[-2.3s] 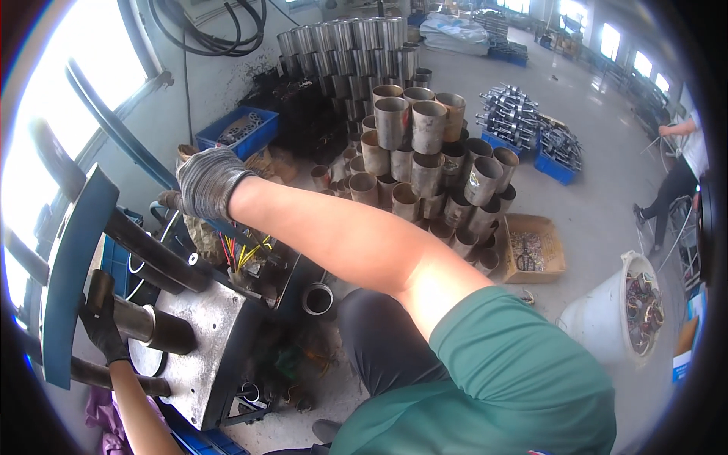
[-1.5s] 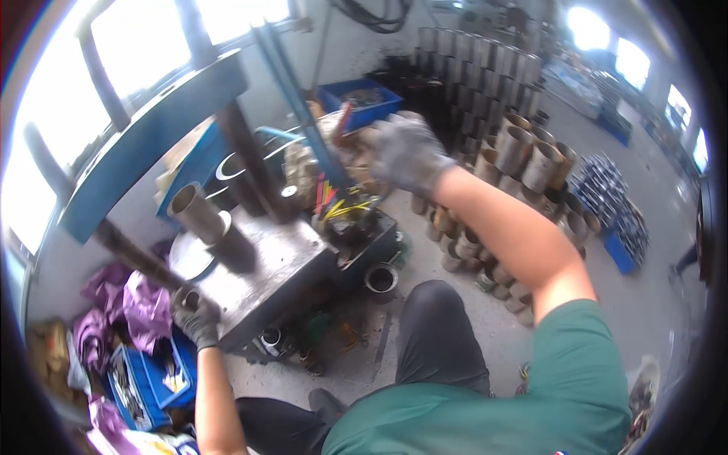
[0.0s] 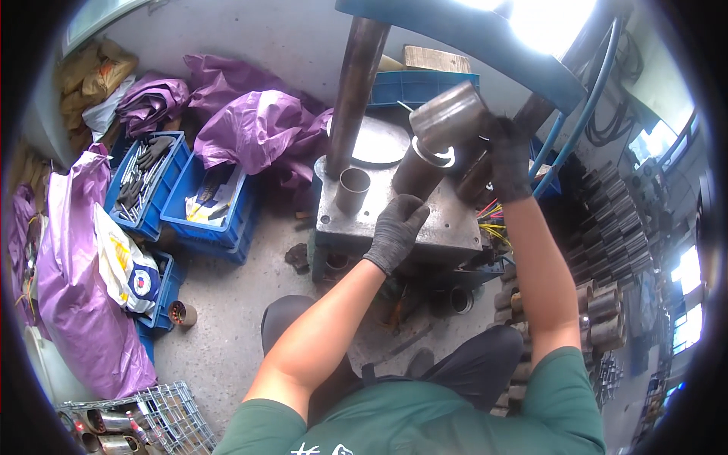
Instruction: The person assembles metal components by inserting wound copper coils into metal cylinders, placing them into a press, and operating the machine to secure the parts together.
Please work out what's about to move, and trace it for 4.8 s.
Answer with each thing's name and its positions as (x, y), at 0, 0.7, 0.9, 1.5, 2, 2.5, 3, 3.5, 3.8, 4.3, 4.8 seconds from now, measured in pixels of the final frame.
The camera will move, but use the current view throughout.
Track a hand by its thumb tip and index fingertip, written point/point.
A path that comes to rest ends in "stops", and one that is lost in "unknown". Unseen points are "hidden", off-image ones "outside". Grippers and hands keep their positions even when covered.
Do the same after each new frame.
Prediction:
empty steel shell with green label: (449, 117) (451, 237) (445, 232) (406, 240) (381, 241) (405, 247) (416, 255) (436, 260) (435, 245) stops
left hand: (429, 214)/(422, 205) (450, 263)/(436, 233) (439, 241)/(435, 227) (385, 218)/(419, 227) (355, 218)/(398, 218) (401, 223)/(416, 223) (432, 242)/(427, 225) (447, 284)/(445, 232) (433, 257)/(424, 223) (425, 248)/(424, 247) (426, 247)/(423, 248)
right hand: (483, 118)/(479, 115) (475, 252)/(456, 239) (481, 254)/(453, 244) (440, 283)/(442, 267) (459, 272)/(459, 261) (464, 268)/(460, 257) (462, 269)/(456, 262) (464, 260)/(444, 255) (462, 261)/(445, 252) (455, 264)/(438, 258) (453, 269)/(439, 264)

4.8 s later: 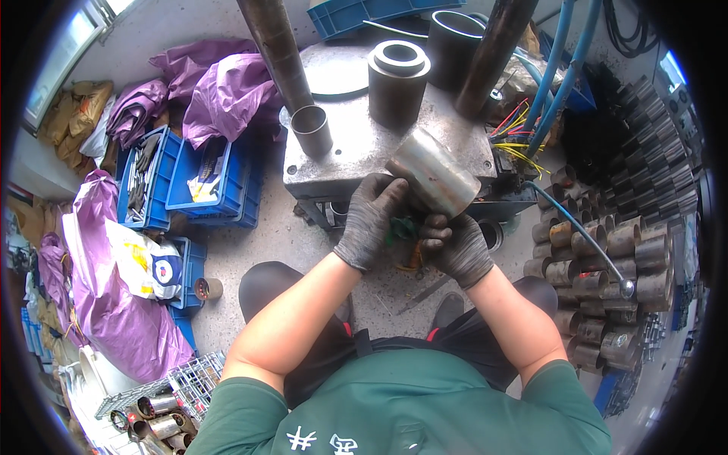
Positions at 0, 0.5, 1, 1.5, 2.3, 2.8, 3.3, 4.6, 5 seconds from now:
empty steel shell with green label: (432, 173) (427, 174) (416, 170) (395, 185) (499, 218) (634, 307) (650, 318) hidden hidden
left hand: (401, 182)/(404, 183) (396, 178)/(400, 178) (388, 177)/(391, 173) (368, 174)/(408, 176) (417, 236)/(429, 196) (396, 245)/(408, 216) (390, 243)/(395, 218) (344, 123)/(341, 120) (347, 117)/(348, 115)
right hand: (451, 204)/(430, 199) (446, 205)/(423, 198) (442, 199)/(445, 173) (437, 226)/(431, 193) (520, 222)/(512, 204) (640, 318)/(636, 316) (660, 324)/(656, 324) (379, 74)/(379, 45) (407, 103)/(423, 45)

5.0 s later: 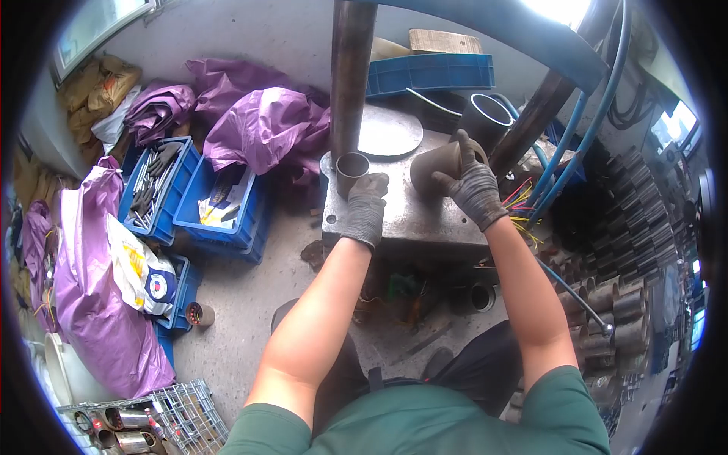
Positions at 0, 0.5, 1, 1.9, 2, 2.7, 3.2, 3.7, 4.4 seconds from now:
wide thick dark steel sleeve: (444, 169) (463, 212) (459, 224) (456, 184) (456, 170) (426, 151) stops
slim thick-walled steel sleeve: hidden hidden hidden (379, 216) (380, 213) (414, 213) (448, 219) (476, 209) (484, 199)
wound copper coil stator: hidden (421, 196) (421, 205) (336, 207) (338, 207) (371, 208) (402, 214) (385, 223) (427, 270)
left hand: (387, 178)/(384, 176) (419, 207)/(413, 187) (428, 216)/(423, 187) (329, 187)/(336, 188) (329, 186)/(334, 187) (383, 226)/(370, 189) (412, 221)/(399, 191) (362, 193)/(377, 186) (431, 268)/(435, 229)
right hand: (441, 175)/(465, 127) (475, 225)/(494, 190) (480, 227)/(497, 198) (466, 202)/(475, 193) (462, 194)/(471, 181) (435, 227)/(426, 217) (466, 224)/(461, 214) (492, 217)/(491, 212) (450, 251)/(425, 276)

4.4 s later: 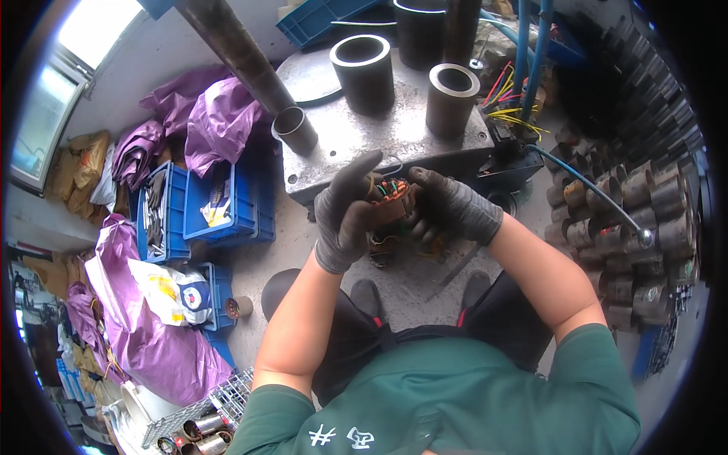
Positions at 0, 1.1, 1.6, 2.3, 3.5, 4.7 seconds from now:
wound copper coil stator: (390, 201) (526, 329) (497, 402) (491, 410) hidden hidden
left hand: (365, 203)/(371, 155) (402, 236)/(401, 231) (369, 244)/(373, 240) (358, 246)/(363, 240) (237, 297)/(231, 291) outside
right hand: (413, 172)/(402, 207) (528, 326)/(528, 335) (498, 398)/(499, 404) (515, 428)/(519, 428) (518, 194)/(510, 187) (501, 179)/(497, 177)

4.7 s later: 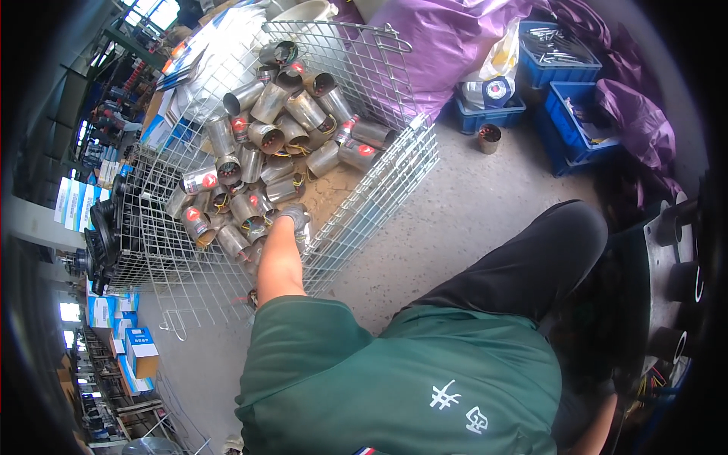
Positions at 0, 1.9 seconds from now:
steel cylinder with wired coil inside: (299, 231) (644, 364)
left hand: (305, 220)/(304, 213) (643, 356)/(662, 348)
right hand: (594, 384)/(594, 380) (634, 380)/(637, 352)

